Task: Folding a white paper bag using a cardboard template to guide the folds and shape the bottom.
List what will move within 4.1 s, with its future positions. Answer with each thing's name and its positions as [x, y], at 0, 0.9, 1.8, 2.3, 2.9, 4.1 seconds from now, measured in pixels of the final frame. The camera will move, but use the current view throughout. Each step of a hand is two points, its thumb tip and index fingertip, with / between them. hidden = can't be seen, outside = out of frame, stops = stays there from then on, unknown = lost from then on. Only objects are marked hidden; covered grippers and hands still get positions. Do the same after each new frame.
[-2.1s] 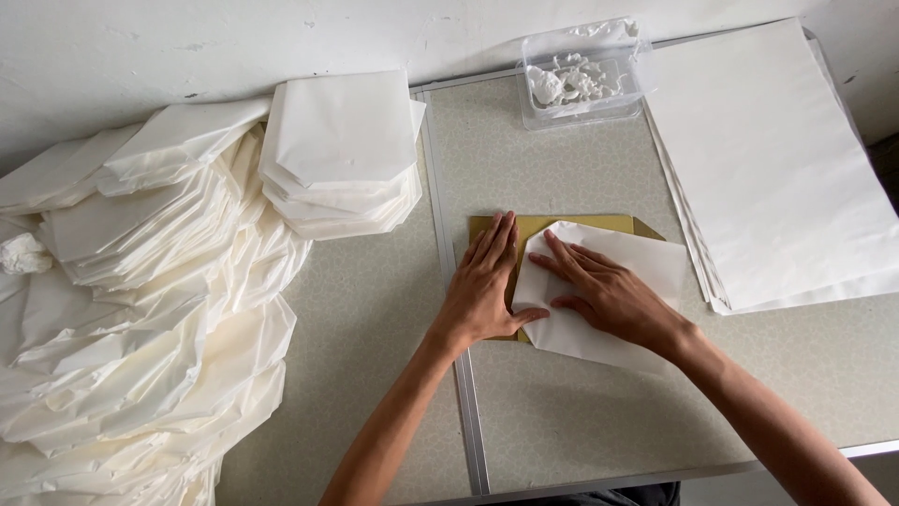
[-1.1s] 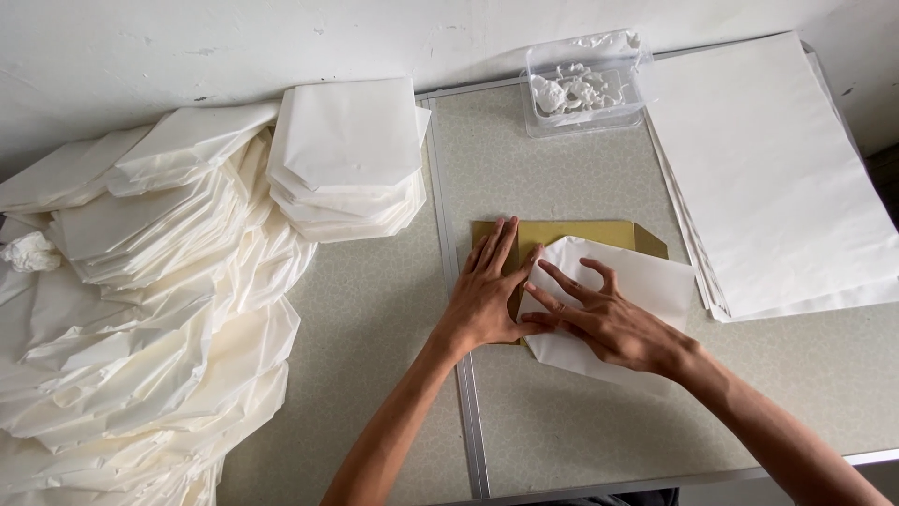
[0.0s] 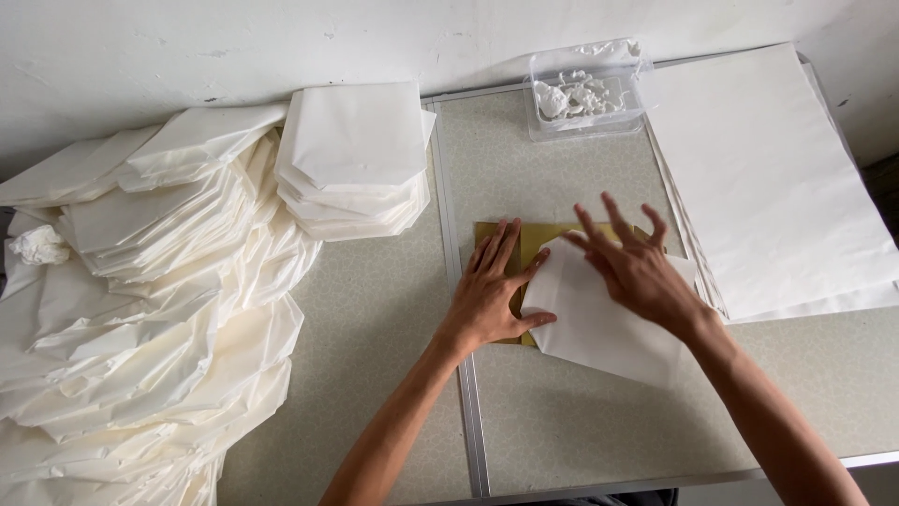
folded white paper bag: [610, 309] [607, 298] [606, 287] [607, 290] [608, 292] [616, 289]
left hand: [555, 326]/[550, 254] [560, 333]/[540, 244] [553, 306]/[535, 243] [556, 320]/[531, 243] [559, 322]/[532, 242] [555, 318]/[544, 244]
right hand: [584, 256]/[567, 218] [576, 272]/[553, 227] [566, 271]/[549, 235] [564, 283]/[541, 240] [568, 244]/[556, 203] [552, 284]/[529, 264]

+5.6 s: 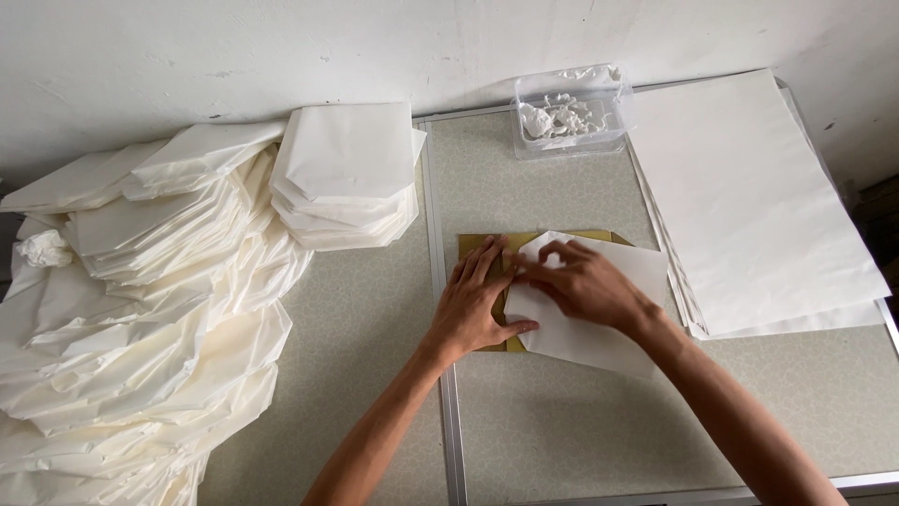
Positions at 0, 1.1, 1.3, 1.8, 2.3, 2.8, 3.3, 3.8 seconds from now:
left hand: [535, 331]/[518, 269] [536, 333]/[512, 251] [537, 334]/[514, 250] [538, 332]/[517, 256] [541, 336]/[512, 251] stops
right hand: [529, 284]/[517, 275] [517, 319]/[536, 225] [517, 293]/[565, 195] [534, 225]/[588, 150] [506, 298]/[540, 196] [507, 306]/[534, 200] [523, 248]/[546, 172] [525, 294]/[542, 220]

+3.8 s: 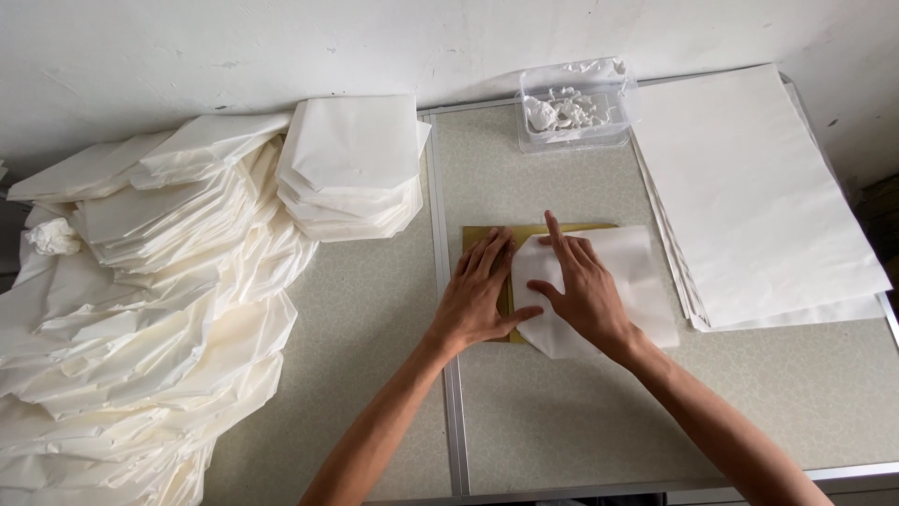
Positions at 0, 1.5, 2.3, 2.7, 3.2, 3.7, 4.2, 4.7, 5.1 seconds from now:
left hand: [543, 314]/[514, 246] [536, 310]/[510, 245] [537, 310]/[510, 245] [536, 296]/[509, 242] [529, 293]/[508, 239] stops
right hand: [530, 286]/[547, 213] [536, 217]/[594, 131] [530, 268]/[539, 202] [524, 316]/[524, 234] [524, 283]/[534, 214] [529, 225]/[540, 174] [530, 245]/[532, 196] [528, 227]/[528, 182] [538, 220]/[536, 178]

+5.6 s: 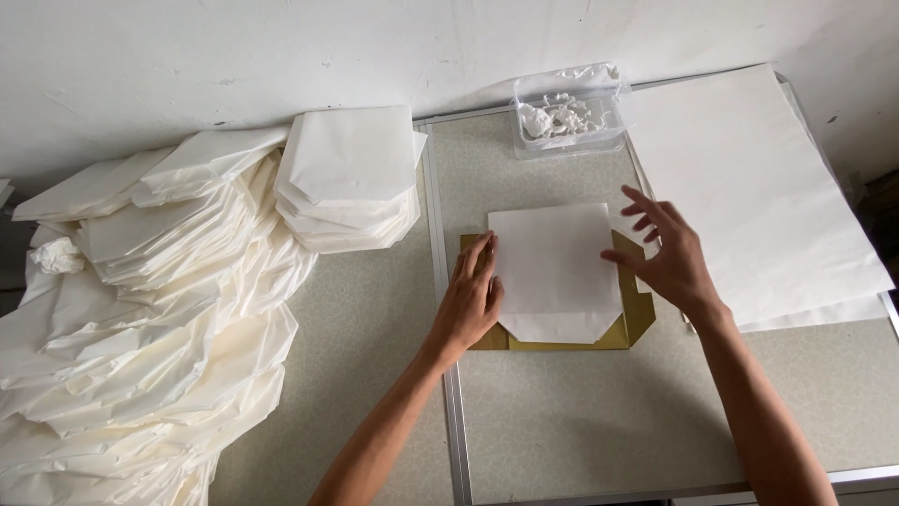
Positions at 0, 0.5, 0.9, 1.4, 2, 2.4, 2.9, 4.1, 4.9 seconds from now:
folded white paper bag: [555, 271] [538, 258] [528, 245] [532, 248] [543, 248] [511, 209] [338, 168] [346, 156] [346, 156]
left hand: [495, 281]/[497, 242] [548, 338]/[550, 291] [536, 310]/[538, 296] [525, 291]/[529, 283] [519, 297]/[526, 295] [526, 298]/[531, 290] [523, 300]/[529, 297] [546, 370]/[548, 280] [527, 331]/[543, 319]
right hand: [605, 259]/[627, 189] [577, 260]/[598, 207] [590, 250]/[601, 206] [569, 307]/[572, 266] [568, 295]/[540, 295] [570, 233]/[543, 231] [387, 192]/[351, 186] [645, 227]/[670, 172] [672, 228]/[678, 188]

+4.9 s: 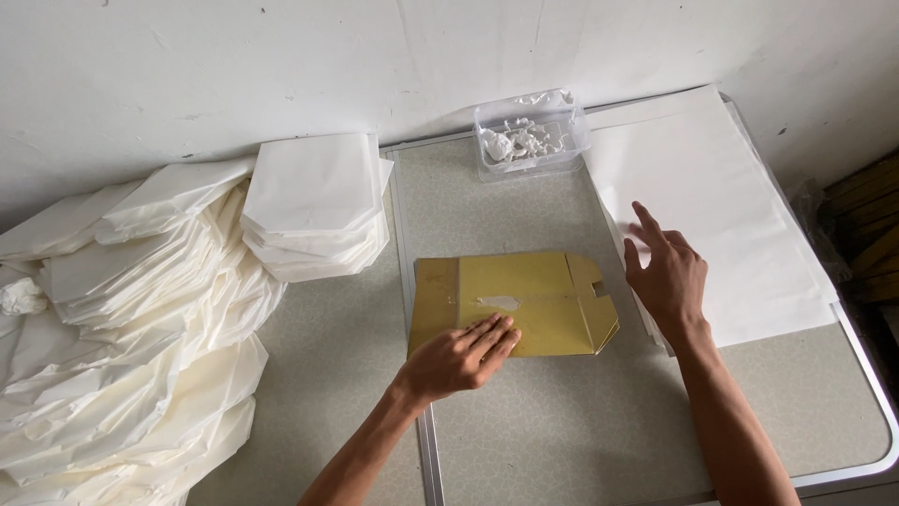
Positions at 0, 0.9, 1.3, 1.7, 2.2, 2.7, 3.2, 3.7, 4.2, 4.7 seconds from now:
yellow-brown cardboard template: [511, 305] [507, 304] [484, 298] [478, 283] [507, 298] [511, 296] [506, 292] [503, 290] [497, 277] [494, 278]
white paper sheet: [709, 214] [640, 210] [488, 256] [484, 329] [502, 313] stops
left hand: [495, 351]/[510, 338] [461, 326]/[484, 321] [411, 324]/[436, 322] [425, 299]/[443, 302] [451, 293]/[463, 292] [440, 286]/[436, 259] [455, 288]/[437, 255] [464, 293]/[435, 272] [455, 289]/[436, 259] [448, 288]/[431, 259]
right hand: [628, 244]/[632, 206] [605, 276]/[655, 207] [597, 264]/[597, 219] [577, 272]/[574, 224] [555, 287]/[581, 226] [560, 286]/[576, 229] [558, 285]/[567, 230] [554, 289]/[563, 230] [550, 284]/[554, 231] [548, 287]/[549, 239]

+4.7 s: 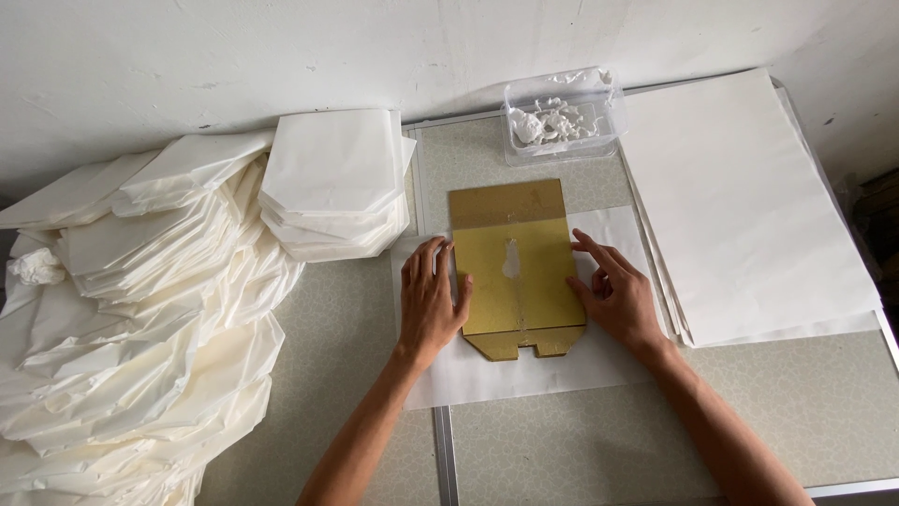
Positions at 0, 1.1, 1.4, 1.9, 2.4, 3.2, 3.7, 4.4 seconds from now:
right hand: [574, 281]/[579, 230] [575, 280]/[580, 230] [573, 280]/[579, 230] [567, 283]/[574, 235] [566, 285]/[574, 234] [619, 256]/[639, 212] [589, 272]/[607, 197] [520, 296]/[521, 225]

